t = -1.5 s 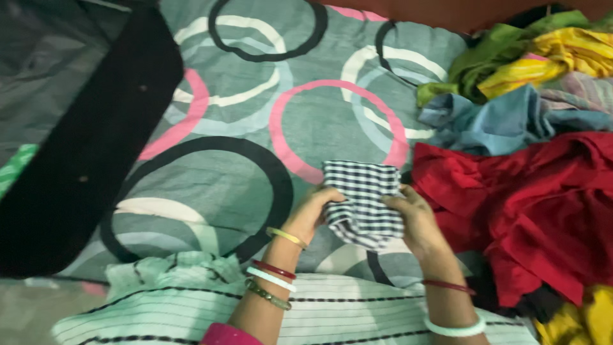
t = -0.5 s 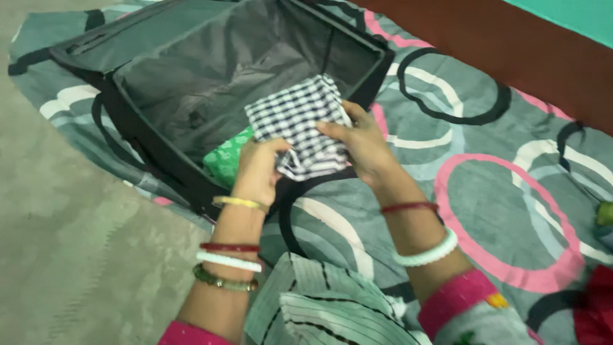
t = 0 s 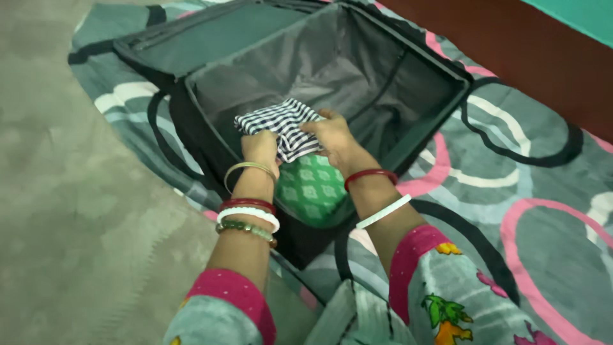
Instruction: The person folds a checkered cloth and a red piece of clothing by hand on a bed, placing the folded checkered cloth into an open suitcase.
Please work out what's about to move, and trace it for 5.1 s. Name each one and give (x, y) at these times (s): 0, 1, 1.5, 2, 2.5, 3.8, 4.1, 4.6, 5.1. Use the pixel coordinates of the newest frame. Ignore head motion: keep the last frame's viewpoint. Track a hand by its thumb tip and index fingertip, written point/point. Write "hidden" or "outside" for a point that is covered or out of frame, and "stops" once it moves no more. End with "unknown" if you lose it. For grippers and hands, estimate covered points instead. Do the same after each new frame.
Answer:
black-and-white checkered cloth: (283, 127) (275, 128) (271, 134) (270, 137) (305, 160) stops
left hand: (273, 133)/(267, 129) (277, 147)/(251, 124) (291, 159)/(269, 149) (288, 162)/(262, 139) (422, 188)/(414, 151) outside outside (580, 339)/(573, 335) (535, 278)/(526, 278)
right hand: (301, 127)/(318, 112) (298, 139)/(286, 129) (290, 156)/(288, 139) (296, 149)/(294, 129) (457, 203)/(453, 183) outside outside outside outside

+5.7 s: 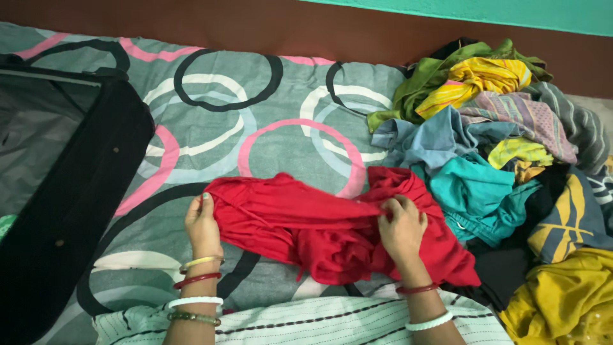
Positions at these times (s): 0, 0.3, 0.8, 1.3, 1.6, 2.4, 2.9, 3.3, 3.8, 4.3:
red garment: (335, 228) (344, 236) (343, 243) (338, 240) (333, 239) (334, 230) (330, 232) (324, 227) (322, 225) (314, 212)
left hand: (209, 194)/(215, 194) (263, 215)/(245, 203) (301, 237)/(309, 225) (338, 259)/(333, 226) (263, 207)/(262, 188) (303, 222)/(302, 208) (283, 205)/(286, 206) (273, 197)/(284, 202) (251, 196)/(266, 193) (250, 197)/(267, 193)
right hand: (381, 215)/(386, 203) (349, 225)/(350, 217) (346, 243)/(342, 222) (339, 238)/(331, 221) (369, 220)/(368, 208) (355, 210)/(362, 188) (382, 207)/(384, 205) (362, 208)/(383, 179) (384, 206)/(381, 200) (380, 198)/(400, 182)

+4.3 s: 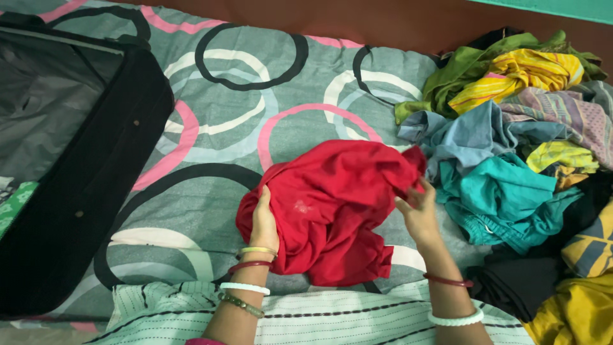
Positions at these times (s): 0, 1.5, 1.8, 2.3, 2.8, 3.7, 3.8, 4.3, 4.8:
red garment: (331, 207) (345, 221) (353, 222) (350, 228) (339, 219) (348, 208) stops
left hand: (263, 187)/(280, 184) (337, 260)/(317, 219) (336, 264)/(304, 215) (349, 233)/(333, 200) (315, 200)/(308, 193) (317, 250)/(300, 246) (318, 253)/(300, 246) (333, 235)/(315, 210) (320, 219)/(326, 204)
right hand: (398, 196)/(420, 181) (362, 218)/(362, 202) (447, 203)/(449, 194) (378, 214)/(389, 185) (410, 189)/(416, 192) (401, 195)/(422, 187) (411, 191)/(418, 189) (413, 187)/(416, 172) (370, 217)/(358, 212)

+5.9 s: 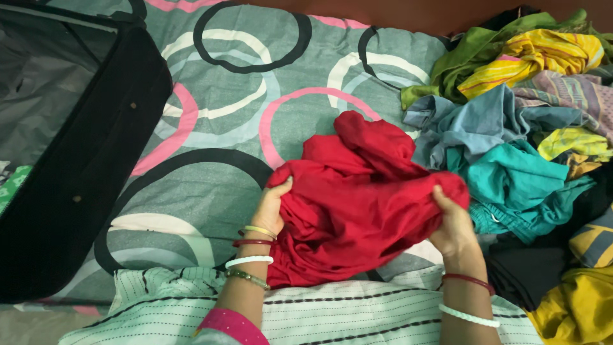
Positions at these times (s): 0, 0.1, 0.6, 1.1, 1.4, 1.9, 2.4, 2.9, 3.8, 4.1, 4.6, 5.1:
red garment: (359, 206) (362, 203) (360, 196) (437, 185) (408, 202) (400, 202) (376, 200) (345, 152) (368, 152) (351, 164) (356, 158) (359, 186)
left hand: (292, 179)/(300, 173) (293, 178)/(299, 172) (336, 197)/(339, 175) (261, 153)/(262, 151) (334, 202)/(327, 220) (335, 193)/(341, 191) (320, 173)/(327, 170) (287, 93)/(289, 74) (227, 62)/(222, 49) (229, 59)/(237, 54) (168, 57)/(179, 51) (226, 93)/(238, 89)
right hand: (435, 187)/(422, 184) (450, 183)/(435, 178) (359, 223)/(373, 204) (550, 175)/(527, 154) (458, 171)/(441, 158) (435, 173)/(421, 163) (406, 170)/(400, 161) (421, 141)/(414, 130) (528, 111)/(516, 90) (488, 129)/(483, 98) (548, 112)/(541, 88) (529, 123)/(506, 103)

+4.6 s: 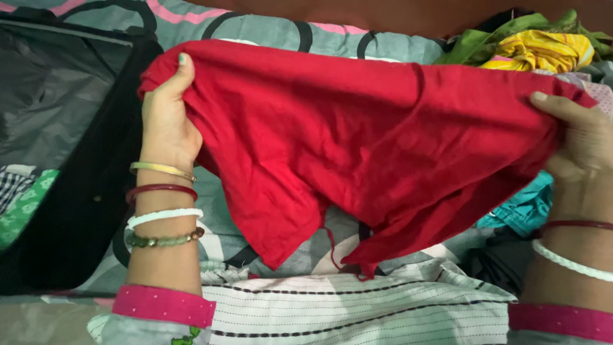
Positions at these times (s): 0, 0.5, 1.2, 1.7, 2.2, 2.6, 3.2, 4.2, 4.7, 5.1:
red garment: (354, 144) (357, 169) (363, 167) (348, 182) (339, 192) (335, 198) (354, 202) (351, 203) (335, 194) (339, 198)
left hand: (185, 55)/(194, 50) (235, 86)/(246, 82) (260, 82)/(270, 81) (222, 110)/(227, 116) (212, 122)/(216, 131) (238, 128)/(238, 143) (367, 175)/(355, 166) (363, 190)/(358, 171) (311, 148)/(297, 164) (328, 156)/(318, 168)
right hand: (536, 97)/(530, 75) (515, 107)/(494, 90) (501, 99)/(492, 90) (495, 141)/(479, 141) (495, 157)/(478, 154) (480, 166)/(462, 158) (412, 168)/(391, 164) (396, 163)/(383, 164) (438, 166)/(420, 162) (390, 181)/(383, 172)

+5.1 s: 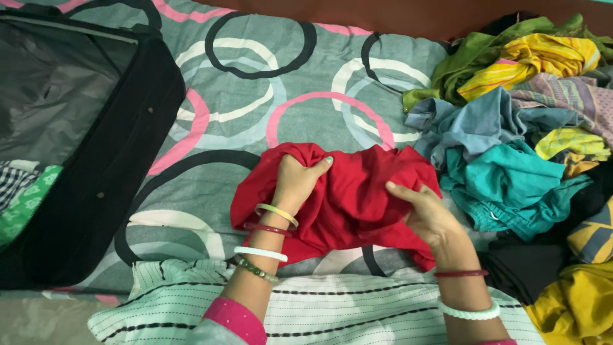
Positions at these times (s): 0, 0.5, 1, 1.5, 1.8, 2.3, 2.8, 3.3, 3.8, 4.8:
red garment: (340, 201) (342, 199) (356, 194) (355, 197) (355, 199) (366, 200) (356, 198) (364, 206) (339, 210) (353, 188)
left hand: (330, 158)/(319, 170) (336, 161)/(327, 172) (279, 154)/(283, 149) (280, 167)/(284, 156) (238, 183)/(219, 167) (283, 165)/(276, 152) (204, 126)/(193, 114) (328, 104)/(326, 97) (379, 121)/(377, 115) (340, 99)/(341, 114)
right hand: (392, 185)/(384, 176) (403, 167)/(383, 162) (488, 151)/(479, 145) (491, 157)/(482, 153) (493, 166)/(486, 161) (464, 175)/(461, 164) (517, 170)/(529, 183) (400, 120)/(383, 111) (391, 130)/(380, 113) (353, 275)/(351, 232)

